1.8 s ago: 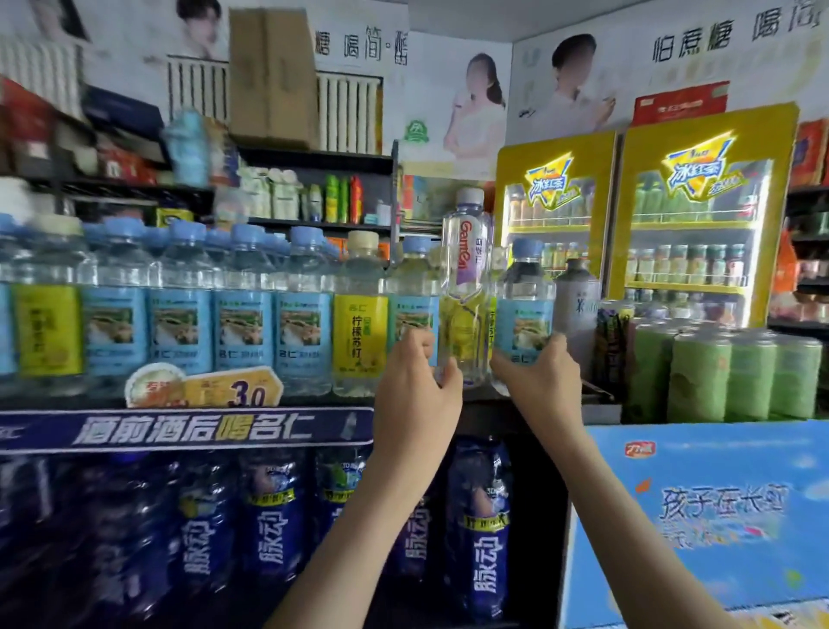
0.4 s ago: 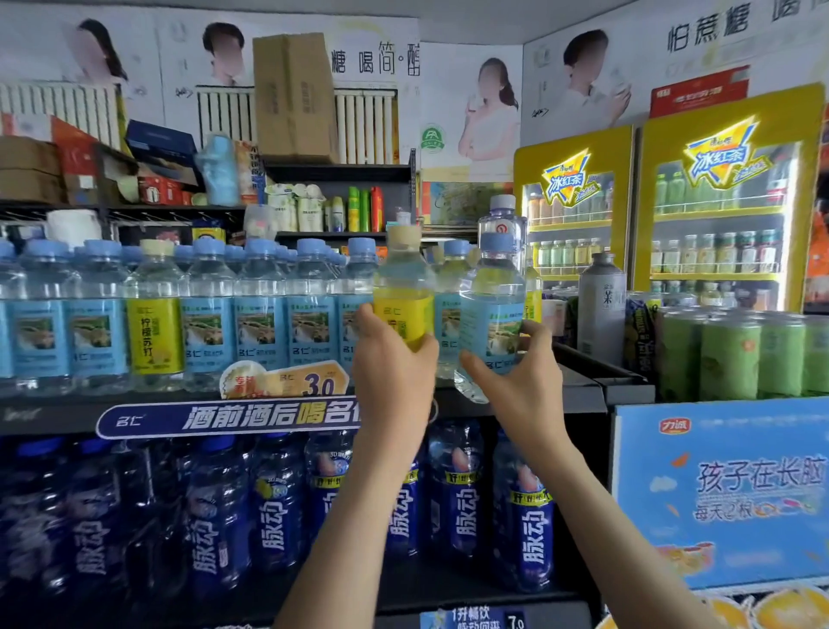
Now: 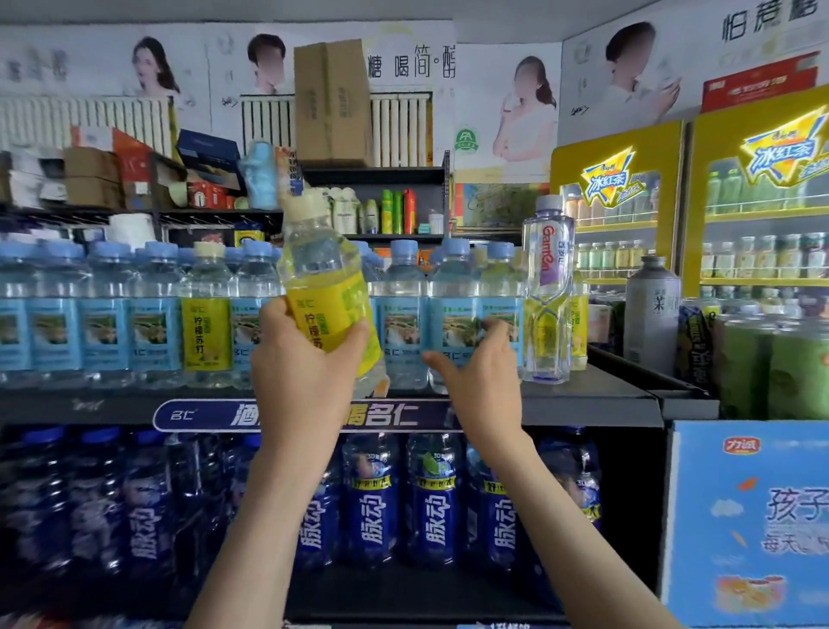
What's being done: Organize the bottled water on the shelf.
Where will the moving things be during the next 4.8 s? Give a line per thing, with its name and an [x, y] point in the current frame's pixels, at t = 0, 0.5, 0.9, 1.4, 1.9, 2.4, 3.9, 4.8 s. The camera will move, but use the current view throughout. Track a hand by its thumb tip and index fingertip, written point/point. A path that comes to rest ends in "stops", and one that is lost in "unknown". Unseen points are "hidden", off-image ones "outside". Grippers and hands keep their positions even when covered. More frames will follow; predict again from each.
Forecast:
yellow-label lemon soda water bottle: [328, 296] [427, 314] [601, 315] stops
yellow-label lemon soda water bottle: [209, 315] [209, 315] [209, 315] [209, 315] [209, 315] [209, 315] [469, 312] [672, 321]
left hand: [363, 317]/[311, 305] [463, 337]/[410, 313] [604, 357]/[558, 304] [535, 353]/[521, 325] [489, 342]/[467, 317] [212, 358]/[186, 337] [484, 361]/[450, 337] [590, 252]/[521, 227]
right hand: [424, 348]/[480, 318] [479, 324]/[488, 309] [576, 343]/[591, 331] [599, 320]/[599, 311] [554, 328]/[566, 301] [272, 358]/[284, 329] [419, 348]/[458, 348] [644, 318]/[675, 339]

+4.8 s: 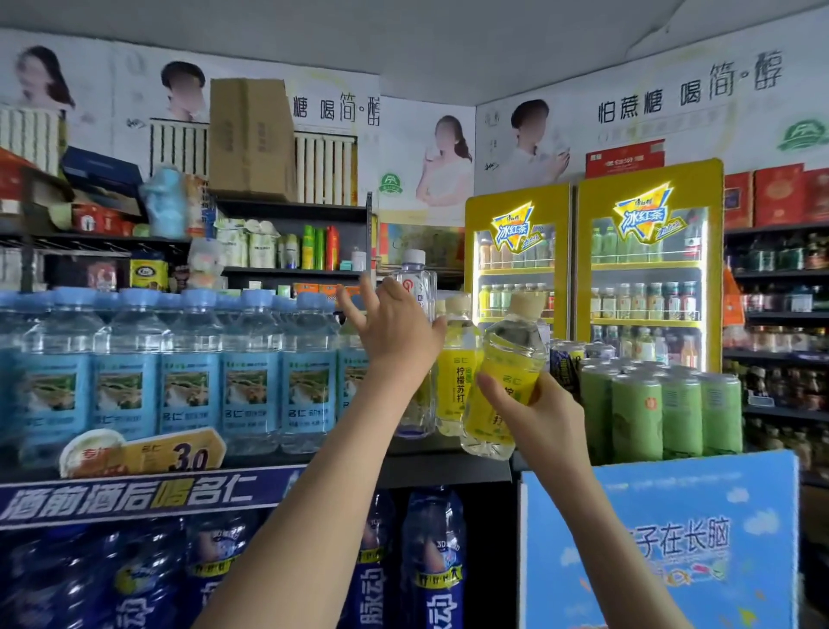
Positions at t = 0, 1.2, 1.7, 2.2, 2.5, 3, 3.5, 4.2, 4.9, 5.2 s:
yellow-label lemon soda water bottle: [505, 376] [417, 371] [406, 366] [329, 382] hidden hidden hidden hidden hidden hidden
clear Ganten water bottle: [416, 340] [344, 356] [301, 397] [79, 459] outside outside outside outside outside outside
left hand: [446, 306]/[384, 278] [380, 324]/[304, 272] [326, 347]/[278, 309] [94, 401]/[50, 359] outside outside outside outside outside outside
right hand: [481, 373]/[507, 394] [394, 375]/[441, 358] [382, 399]/[414, 388] outside/[95, 426] outside outside outside outside outside outside

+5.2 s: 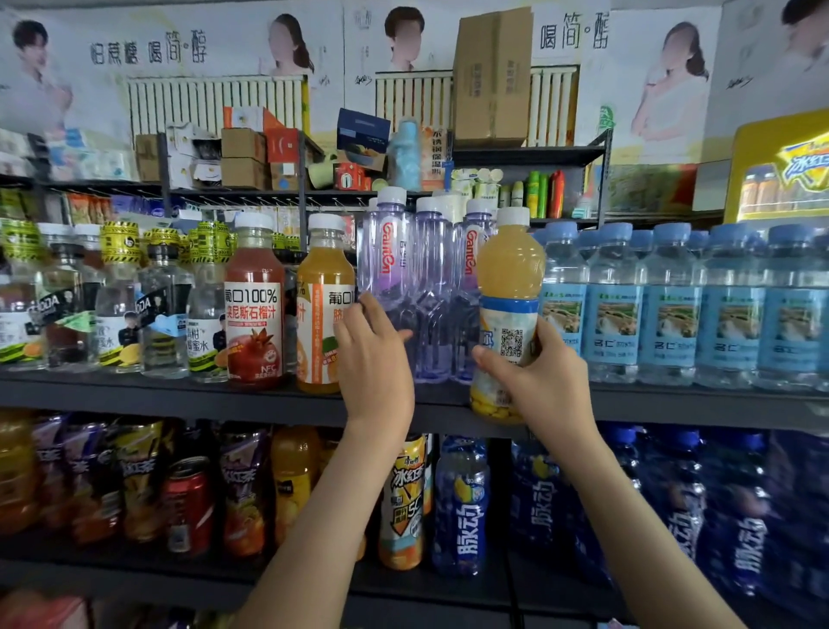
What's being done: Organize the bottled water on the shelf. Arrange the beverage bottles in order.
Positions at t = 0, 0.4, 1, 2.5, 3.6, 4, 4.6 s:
yellow juice bottle with white cap: [506, 314] [498, 327] [280, 510] outside outside outside outside
left hand: [404, 336]/[361, 301] [409, 337]/[380, 302] [272, 547]/[275, 510] outside outside outside outside
right hand: [477, 346]/[500, 325] [467, 370]/[488, 342] [257, 577]/[263, 523] outside outside outside outside

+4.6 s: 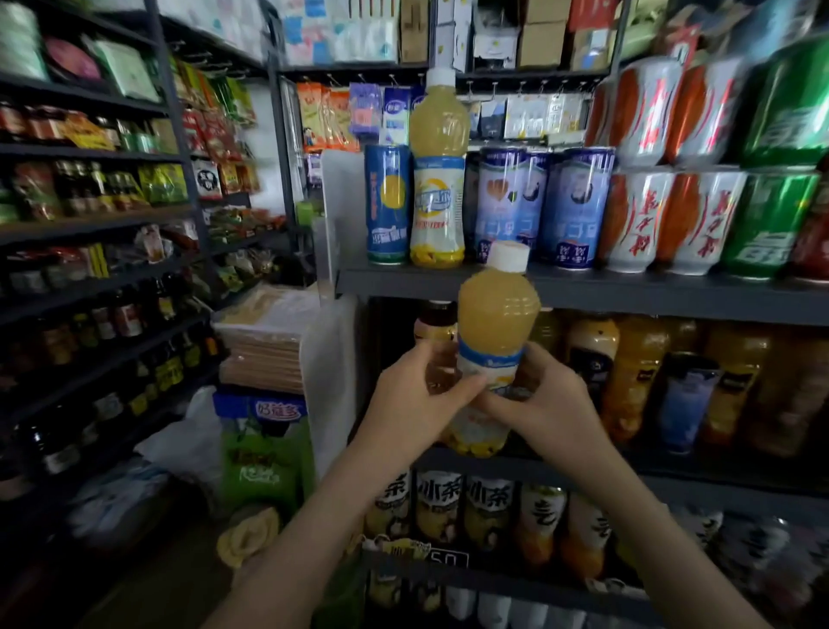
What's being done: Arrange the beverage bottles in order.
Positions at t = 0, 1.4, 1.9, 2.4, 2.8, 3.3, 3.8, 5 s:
yellow juice bottle with white cap: [492, 350] [516, 403] [417, 366] [420, 349] [420, 349] hidden hidden hidden
iced black tea bottle with white cap: [435, 332] [402, 395] [367, 424] [409, 434] [683, 490] outside outside outside
left hand: [489, 374]/[472, 346] [434, 412]/[398, 390] [391, 436]/[359, 415] [433, 451]/[405, 428] [685, 522]/[649, 472] outside outside outside
right hand: [471, 391]/[483, 347] [493, 428]/[528, 394] [408, 389]/[431, 367] [435, 414]/[440, 394] [649, 496]/[663, 463] outside outside outside

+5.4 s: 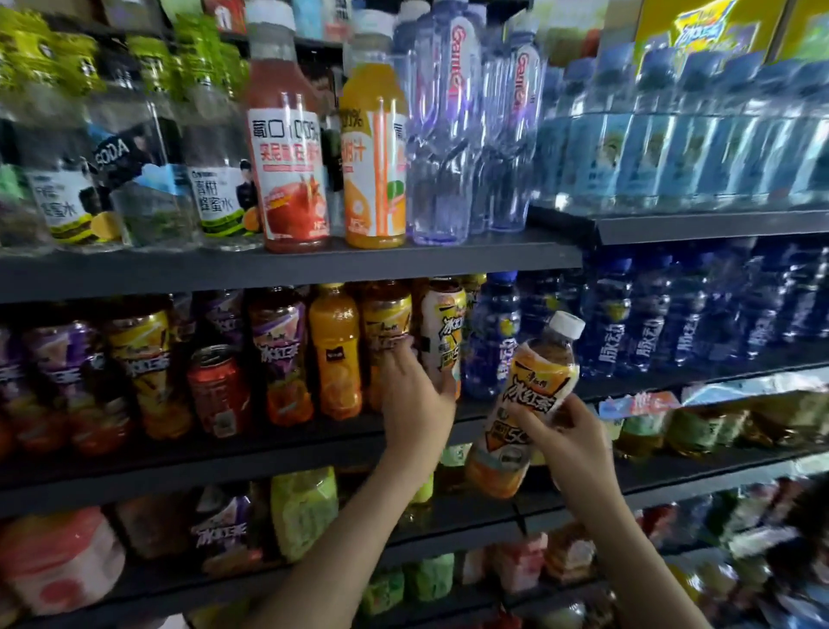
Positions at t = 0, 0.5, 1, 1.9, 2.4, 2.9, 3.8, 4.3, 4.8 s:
iced black tea bottle with white cap: [525, 406] [581, 399] [605, 358] [542, 335] [516, 343] [486, 336] [481, 345] stops
blue Mizone drink bottle: [494, 335] [497, 330] [508, 340] [477, 380] [489, 376] [494, 380] [575, 315] [579, 320] [580, 340]
left hand: [450, 366]/[414, 337] [521, 345]/[466, 321] [535, 365]/[494, 346] [499, 401]/[464, 376] [509, 403]/[475, 373] [513, 402]/[474, 374] [593, 332]/[557, 325] [577, 368]/[539, 342] [399, 534]/[403, 532]
right hand: [506, 409]/[524, 402] [570, 399]/[587, 396] [606, 362]/[618, 355] [542, 344]/[553, 326] [523, 364]/[524, 326] [489, 344]/[500, 342] [623, 361]/[615, 348] [580, 376]/[576, 359] [414, 517]/[406, 509]

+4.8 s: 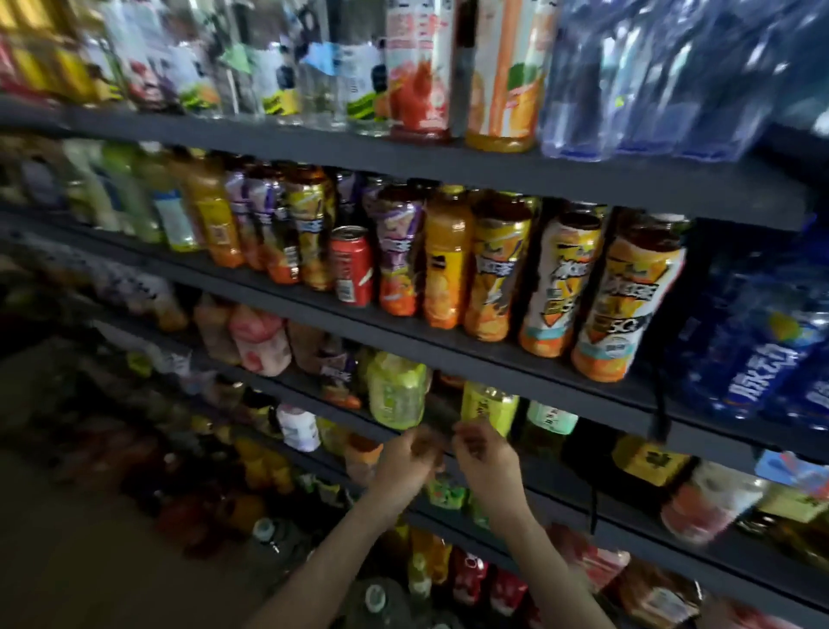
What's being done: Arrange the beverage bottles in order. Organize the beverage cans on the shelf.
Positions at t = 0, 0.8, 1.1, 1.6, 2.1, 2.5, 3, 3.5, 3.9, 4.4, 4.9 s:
red cola can: [351, 266] [355, 256] [318, 252] [40, 236] outside outside outside outside outside outside outside
left hand: [440, 443]/[445, 443] [252, 287]/[262, 286] [281, 289]/[287, 262] [65, 258]/[62, 226] outside outside outside outside outside outside outside
right hand: [455, 437]/[452, 426] [330, 268]/[369, 239] [296, 262]/[331, 237] [47, 250]/[15, 191] outside outside outside outside outside outside outside

